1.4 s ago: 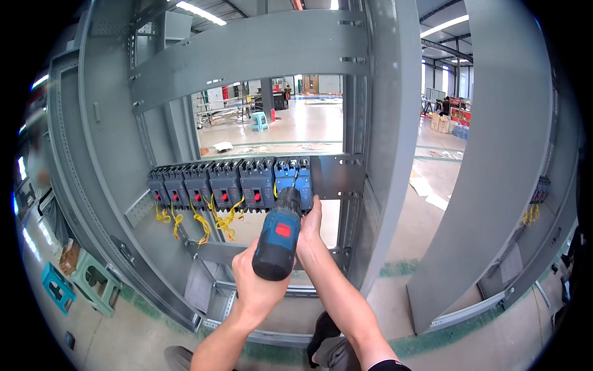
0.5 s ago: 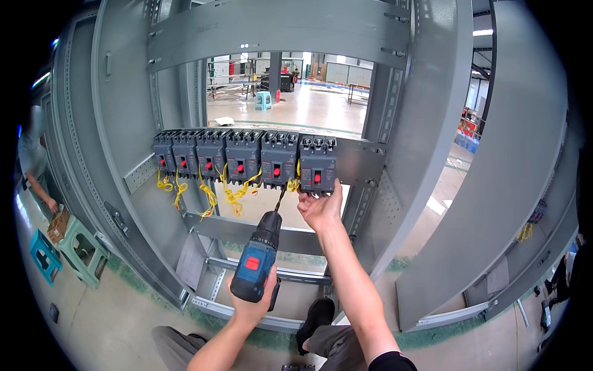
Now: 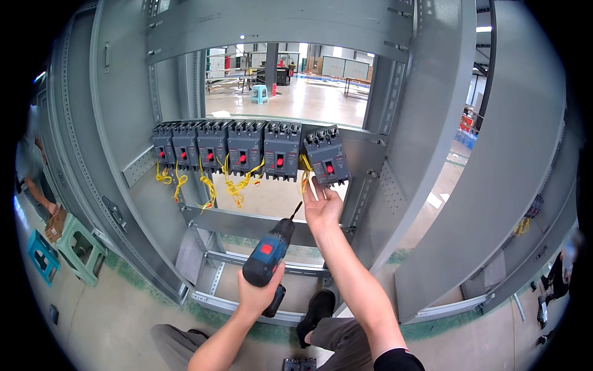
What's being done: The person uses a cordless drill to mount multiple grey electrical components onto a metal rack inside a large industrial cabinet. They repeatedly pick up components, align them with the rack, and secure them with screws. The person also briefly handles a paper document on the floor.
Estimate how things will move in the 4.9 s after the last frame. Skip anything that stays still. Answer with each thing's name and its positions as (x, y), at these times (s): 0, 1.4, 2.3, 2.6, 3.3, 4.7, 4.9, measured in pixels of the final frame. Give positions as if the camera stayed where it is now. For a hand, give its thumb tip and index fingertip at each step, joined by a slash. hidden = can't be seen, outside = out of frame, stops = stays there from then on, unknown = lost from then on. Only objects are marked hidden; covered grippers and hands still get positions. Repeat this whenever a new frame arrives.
blue cordless drill: (269, 253) (248, 288) (274, 259) (274, 236) (300, 210) (298, 195) (298, 194)
grey circuit breaker with yellow wires: (327, 158) (313, 155) stops
long black screwdriver bit: (296, 211) (275, 257) (303, 197) (314, 154) (329, 148) (335, 146) (337, 145)
left hand: (282, 265)/(277, 269) (260, 301)/(256, 299) (288, 269)/(282, 269) (291, 246)/(287, 243) (307, 228)/(300, 221) (320, 213)/(312, 211) (326, 210)/(316, 210)
right hand: (328, 187)/(320, 178) (332, 164)/(321, 162) (336, 154)/(317, 156) (337, 154)/(317, 156) (338, 152)/(317, 154) (332, 152)/(312, 152) (332, 155)/(313, 152)

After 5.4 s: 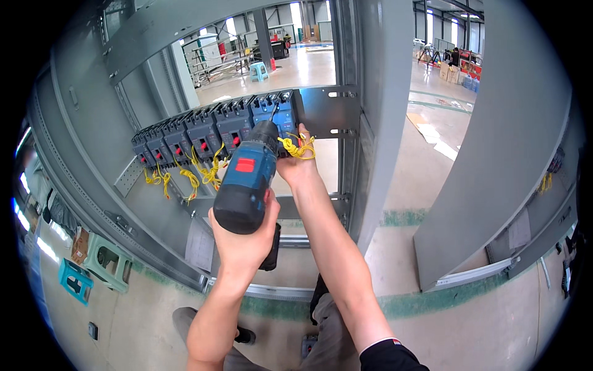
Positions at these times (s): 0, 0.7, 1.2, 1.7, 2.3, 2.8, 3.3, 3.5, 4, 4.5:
blue cordless drill: (246, 181) (243, 180) (232, 282) (237, 316) (226, 297) (228, 286) (255, 308) (245, 271) (249, 307) (213, 280)
grey circuit breaker with yellow wires: (279, 122) (284, 128) (282, 260) (278, 332) (279, 337) stops
long black screwdriver bit: (274, 113) (270, 115) hidden hidden (243, 280) (261, 271) hidden hidden hidden (259, 250)
left hand: (272, 196)/(266, 191) (268, 199)/(261, 198) (239, 298)/(235, 296) (237, 326)/(233, 329) (231, 306)/(230, 306) (229, 297)/(229, 293) (263, 320)/(261, 309) (248, 282)/(254, 284) (243, 321)/(248, 304) (218, 289)/(230, 289)
right hand: (305, 124)/(282, 123) (314, 129)/(289, 134) (301, 266)/(285, 266) (290, 331)/(279, 333) (296, 335)/(300, 339) (232, 268)/(233, 266) (271, 316)/(268, 305) (268, 264)/(260, 257) (264, 322)/(268, 319) (236, 277)/(225, 262)

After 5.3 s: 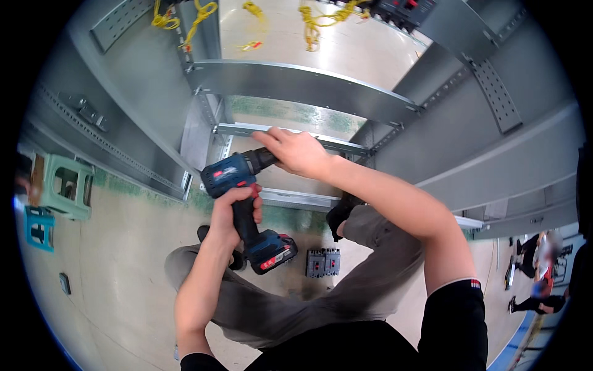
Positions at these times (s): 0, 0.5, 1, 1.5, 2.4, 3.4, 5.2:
blue cordless drill: (232, 175) (221, 189) (208, 181) (198, 180) (200, 183) (206, 201) (217, 197)
thin metal drill bit: hidden hidden hidden hidden hidden (268, 170) (282, 167)
left hand: (248, 189)/(257, 190) (242, 204)/(243, 201) (230, 193)/(233, 188) (220, 189)/(223, 185) (222, 193)/(225, 189) (214, 235)/(238, 221) (224, 221)/(251, 219)
right hand: (277, 158)/(261, 138) (257, 170)/(251, 160) (272, 157)/(269, 148) (288, 207)/(289, 201) (287, 205)/(287, 203) (282, 172)/(273, 163) (286, 172)/(284, 168)

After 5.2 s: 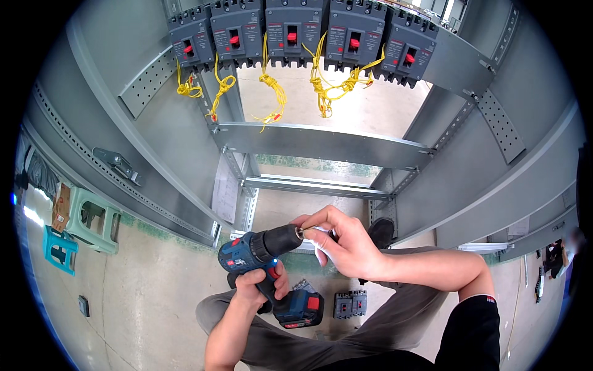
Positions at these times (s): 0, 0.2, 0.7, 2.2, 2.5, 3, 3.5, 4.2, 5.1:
blue cordless drill: (250, 252) (250, 252) (251, 251) (287, 273) (272, 251) (289, 261) (292, 257) (408, 122) (403, 114)
long black screwdriver bit: (333, 236) (333, 235) (332, 235) hidden (341, 218) (354, 207) (369, 192) hidden hidden
thin metal drill bit: (307, 229) (307, 229) (307, 229) hidden hidden hidden hidden (428, 84) hidden
left hand: (257, 273)/(280, 271) (257, 274)/(281, 271) (256, 273)/(281, 271) (295, 290)/(294, 282) (289, 266)/(289, 263) (304, 279)/(302, 279) (301, 266)/(299, 262) (411, 137)/(403, 134) (404, 127)/(398, 126)
right hand: (311, 233)/(309, 230) (309, 235)/(310, 230) (310, 234)/(308, 230) (334, 282)/(331, 274) (307, 246)/(305, 235) (323, 265)/(319, 255) (332, 242)/(319, 218) (433, 143)/(419, 120) (422, 135)/(417, 112)

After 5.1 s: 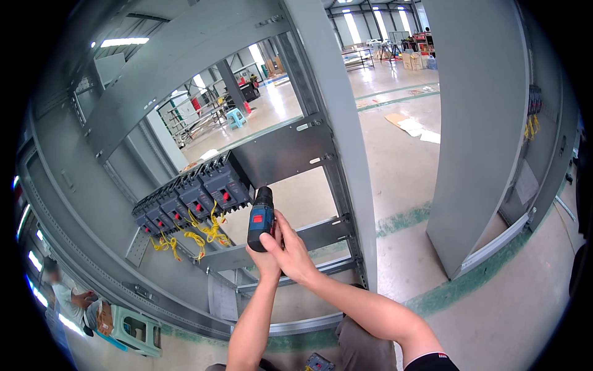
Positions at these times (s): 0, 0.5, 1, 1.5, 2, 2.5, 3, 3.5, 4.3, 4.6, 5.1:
blue cordless drill: (261, 223) (260, 218) (260, 218) (259, 220) (246, 203) (237, 186) (236, 178) (237, 175) (239, 178) (237, 182) (230, 299)
left hand: (274, 227)/(273, 227) (272, 233)/(269, 233) (274, 228)/(269, 228) (276, 230)/(270, 227) (265, 208)/(262, 214) (258, 190)/(256, 195) (257, 186)/(253, 187) (258, 185)/(252, 185) (257, 190)/(255, 189) (257, 193)/(253, 193) (249, 306)/(247, 298)
right hand: (261, 238)/(277, 212) (252, 244)/(276, 209) (252, 243)/(277, 208) (254, 245)/(276, 212) (276, 235)/(289, 214) (273, 239)/(287, 221) (264, 246)/(278, 224) (266, 246)/(276, 225) (267, 250)/(278, 227) (268, 252)/(278, 228) (291, 253)/(289, 239)

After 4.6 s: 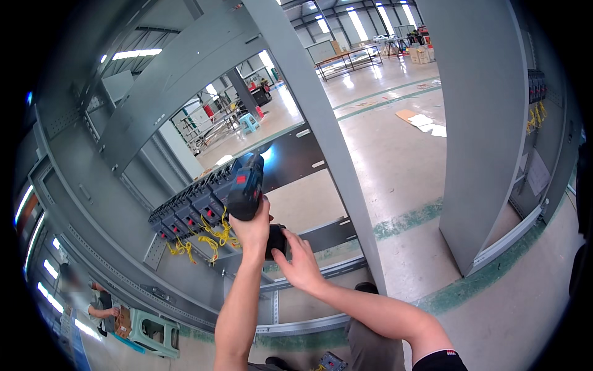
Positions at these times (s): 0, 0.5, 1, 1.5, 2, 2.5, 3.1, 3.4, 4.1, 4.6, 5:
blue cordless drill: (246, 188) (242, 297) (284, 349) (275, 342) (266, 340) (260, 336) (242, 330) (240, 329) (234, 330) (250, 339) (249, 332)
long black screwdriver bit: hidden hidden hidden hidden hidden hidden hidden (270, 325) (267, 303) (265, 287) (270, 287)
thin metal drill bit: hidden (275, 259) hidden hidden hidden hidden (266, 304) (262, 303) (251, 300) hidden hidden
left hand: (264, 198)/(260, 198) (259, 303)/(258, 296) (282, 358)/(285, 346) (278, 346)/(278, 343) (271, 348)/(269, 343) (268, 346)/(272, 341) (252, 338)/(260, 336) (248, 338)/(260, 330) (245, 338)/(254, 333) (258, 345)/(256, 337) (260, 340)/(265, 334)
right hand: (276, 252)/(285, 229) (299, 253)/(297, 240) (303, 351)/(306, 342) (295, 326)/(290, 321) (286, 341)/(284, 328) (285, 337)/(285, 322) (265, 314)/(265, 303) (250, 303)/(251, 305) (239, 320)/(246, 325) (266, 326)/(254, 314) (265, 317)/(258, 312)

